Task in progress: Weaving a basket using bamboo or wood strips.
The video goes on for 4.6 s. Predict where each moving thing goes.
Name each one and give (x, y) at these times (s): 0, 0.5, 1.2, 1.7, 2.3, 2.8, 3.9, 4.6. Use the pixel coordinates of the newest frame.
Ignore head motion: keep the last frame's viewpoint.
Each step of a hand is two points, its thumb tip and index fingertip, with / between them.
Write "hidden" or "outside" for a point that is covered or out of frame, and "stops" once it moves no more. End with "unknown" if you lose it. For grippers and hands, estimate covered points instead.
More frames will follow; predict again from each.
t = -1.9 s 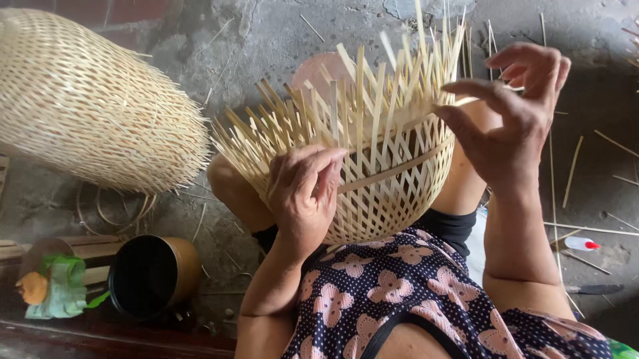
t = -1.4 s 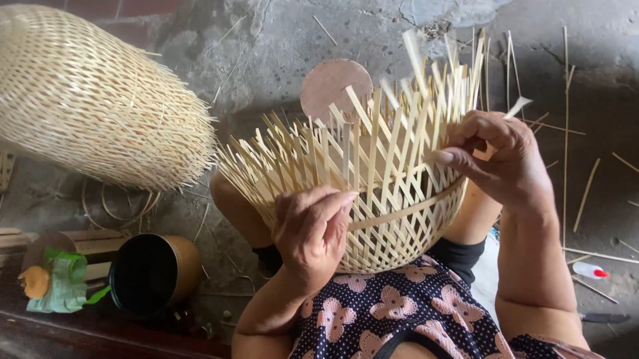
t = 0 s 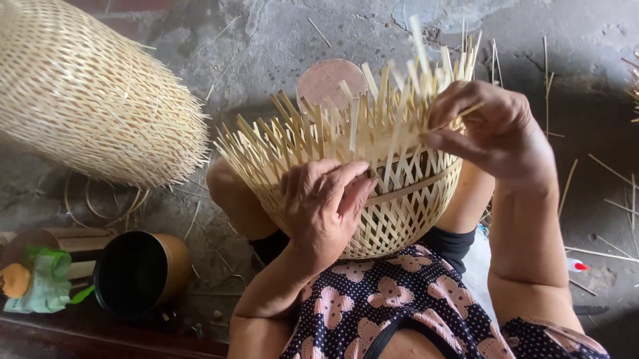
partly woven bamboo basket: (354, 168) (353, 169) (346, 175) (350, 175) (351, 179) (343, 183) (349, 179) (338, 180)
long thin bamboo weaving strip: (469, 110) hidden hidden (488, 118) (486, 128) (472, 118) (455, 133) (447, 140)
left hand: (373, 181)/(359, 164) (373, 177)/(355, 164) (374, 175)/(354, 164) (371, 175)/(342, 157) (352, 168)/(338, 163) (359, 164)/(319, 127) (337, 171)/(322, 161) (320, 175)/(308, 166)
right hand: (434, 141)/(436, 138) (401, 139)/(416, 133) (383, 155)/(393, 138) (358, 142)/(373, 135) (354, 153)/(372, 142) (363, 162)/(364, 148) (339, 154)/(347, 137) (329, 154)/(340, 135)

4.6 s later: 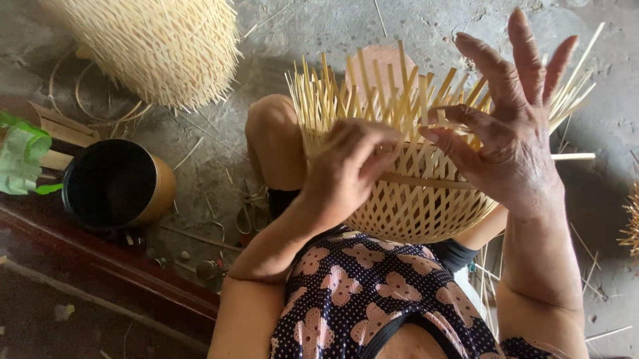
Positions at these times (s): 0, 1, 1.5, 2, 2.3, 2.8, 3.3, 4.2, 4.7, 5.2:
partly woven bamboo basket: (414, 162) (411, 163) (415, 162) (413, 164) (419, 163) (431, 152) (411, 140) (422, 153) (437, 157) (439, 163)
long thin bamboo weaving strip: (561, 157) (560, 160) (571, 166) (560, 165) (556, 160) (542, 148) (494, 142) (536, 180) (576, 182) (588, 209)
left hand: (394, 151)/(394, 137) (399, 146)/(393, 124) (397, 145)/(387, 143) (391, 145)/(383, 136) (390, 144)/(381, 135) (367, 139)/(367, 132) (332, 125)/(330, 101) (271, 129)/(260, 118) (422, 187)/(430, 160) (440, 187)/(443, 172)
right hand: (418, 133)/(436, 119) (412, 137)/(404, 127) (420, 136)/(441, 120) (406, 130)/(436, 127) (400, 154)/(421, 108) (591, 193)/outside (523, 143)/(524, 130) (518, 173)/(571, 156) (554, 184)/(564, 180) (469, 168)/(502, 140)

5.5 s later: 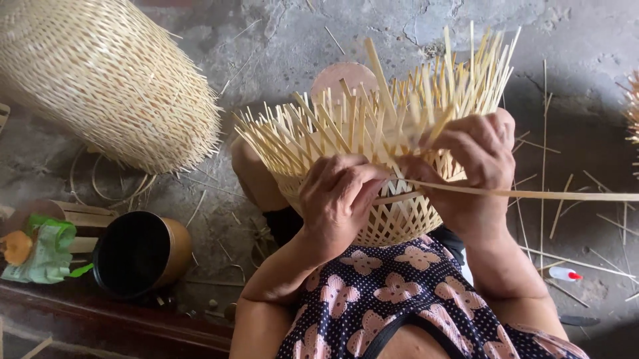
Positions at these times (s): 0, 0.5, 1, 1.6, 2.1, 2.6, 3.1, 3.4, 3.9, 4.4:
partly woven bamboo basket: (377, 155) (372, 160) (372, 163) (378, 155) (388, 148) (395, 149) (392, 153) (388, 153) (392, 153) (396, 150)
long thin bamboo weaving strip: (519, 194) (510, 209) (506, 174) (534, 141) (566, 130) (578, 162) (572, 165) (573, 143) (555, 104) (555, 117)
left hand: (386, 176)/(377, 172) (392, 186)/(378, 175) (387, 182)/(371, 178) (373, 176)/(367, 168) (418, 174)/(422, 147) (429, 165)/(431, 154) (426, 167)/(425, 157) (434, 167)/(421, 163) (423, 165)/(421, 152) (423, 166)/(426, 144)
right hand: (396, 157)/(423, 151) (382, 162)/(394, 147) (413, 174)/(422, 163) (459, 141)/(468, 133) (457, 161)/(479, 142) (438, 138)/(457, 132) (427, 136)/(445, 140) (453, 156)/(467, 151) (493, 133)/(505, 114) (506, 138)/(535, 100)

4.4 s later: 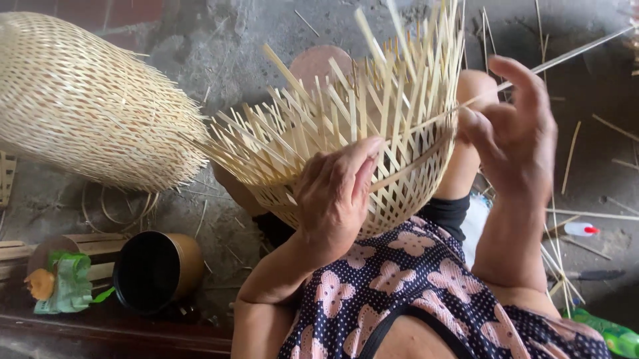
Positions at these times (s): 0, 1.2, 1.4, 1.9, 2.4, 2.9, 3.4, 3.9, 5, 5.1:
partly woven bamboo basket: (349, 148) (339, 152) (340, 152) (338, 158) (337, 160) (331, 167) (326, 169) (320, 169) (315, 166) (315, 166)
long thin bamboo weaving strip: (504, 86) (486, 60) (501, 92) (488, 73) (475, 77) (461, 55) (451, 96) (453, 111) (403, 124) (400, 127)
left hand: (380, 159)/(371, 139) (375, 163)/(370, 146) (376, 164)/(371, 149) (362, 162)/(339, 137) (363, 164)/(338, 155) (362, 163)/(331, 151) (352, 161)/(316, 140) (349, 187)/(318, 171) (308, 178)/(285, 173) (301, 177)/(274, 177)
right hand: (461, 115)/(487, 67) (375, 128)/(379, 98) (377, 129)/(396, 114) (365, 135)/(367, 118) (372, 152)/(371, 133) (355, 161)/(359, 144) (355, 178)/(356, 147) (341, 172)/(333, 154) (378, 197)/(375, 146) (364, 207)/(367, 153)

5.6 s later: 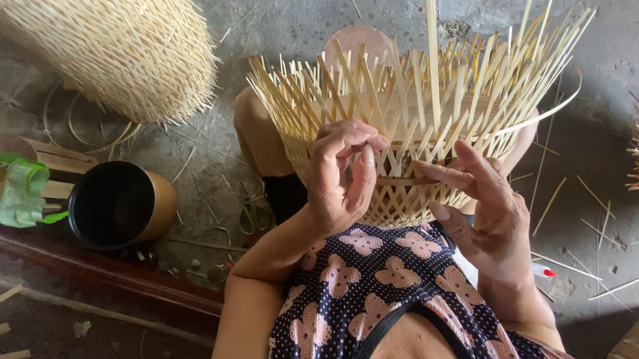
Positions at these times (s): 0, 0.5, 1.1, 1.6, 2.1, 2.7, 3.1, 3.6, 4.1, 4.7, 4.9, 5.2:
partly woven bamboo basket: (399, 138) (400, 132) (408, 134) (406, 135) (404, 130) (410, 127) (424, 128) (386, 132) (397, 130) (411, 145) (410, 149) (402, 149)
long thin bamboo weaving strip: (519, 126) (521, 122) (533, 122) (530, 123) (524, 121) (532, 114) (555, 111) (507, 118) (549, 115) (581, 197) (577, 199) (565, 196)
left hand: (368, 149)/(362, 133) (377, 146)/(370, 128) (379, 146)/(374, 129) (377, 147)/(373, 132) (416, 181)/(428, 172) (419, 177)/(439, 163) (380, 144)/(392, 147) (274, 116)/(252, 85) (302, 144)/(299, 128) (416, 164)/(422, 155) (420, 166)/(428, 160) (418, 167)/(422, 160)
right hand: (431, 210)/(461, 143) (426, 208)/(459, 136) (444, 203)/(478, 138) (441, 203)/(472, 139) (436, 219)/(456, 176) (430, 221)/(452, 170) (514, 173)/(507, 166) (510, 141)/(507, 117) (525, 137)/(542, 114) (445, 141)/(479, 137) (447, 140)/(476, 140) (433, 145)/(459, 140)

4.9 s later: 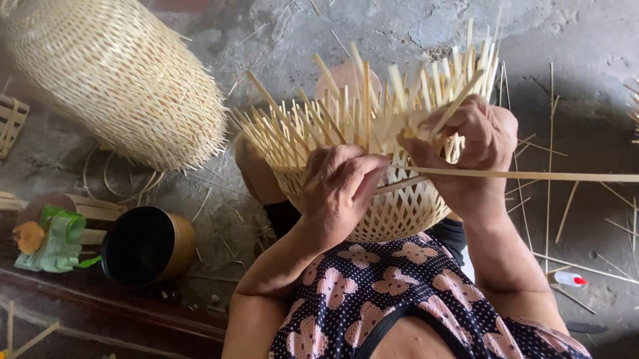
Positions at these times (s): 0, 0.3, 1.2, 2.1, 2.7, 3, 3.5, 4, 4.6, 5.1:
partly woven bamboo basket: (367, 152) (363, 153) (366, 153) (387, 145) (386, 145) (388, 140) (384, 144) (386, 142) stops
long thin bamboo weaving strip: (519, 176) (511, 175) (503, 102) (546, 119) (533, 146) (518, 136) (553, 108) (529, 107) (509, 108) (504, 105)
left hand: (382, 166)/(381, 158) (382, 167)/(379, 160) (383, 161)/(373, 157) (379, 160)/(378, 148) (379, 159)/(376, 148) (382, 161)/(378, 149) (380, 159)/(375, 148) (381, 160)/(379, 148) (379, 156)/(376, 146) (383, 152)/(381, 142)
right hand: (398, 139)/(424, 136) (391, 146)/(410, 138) (424, 156)/(426, 150) (485, 139)/(504, 118) (425, 126)/(447, 106) (489, 158)/(501, 146) (478, 116)/(490, 101) (418, 174)/(430, 170) (446, 181)/(457, 181) (432, 182)/(445, 188)

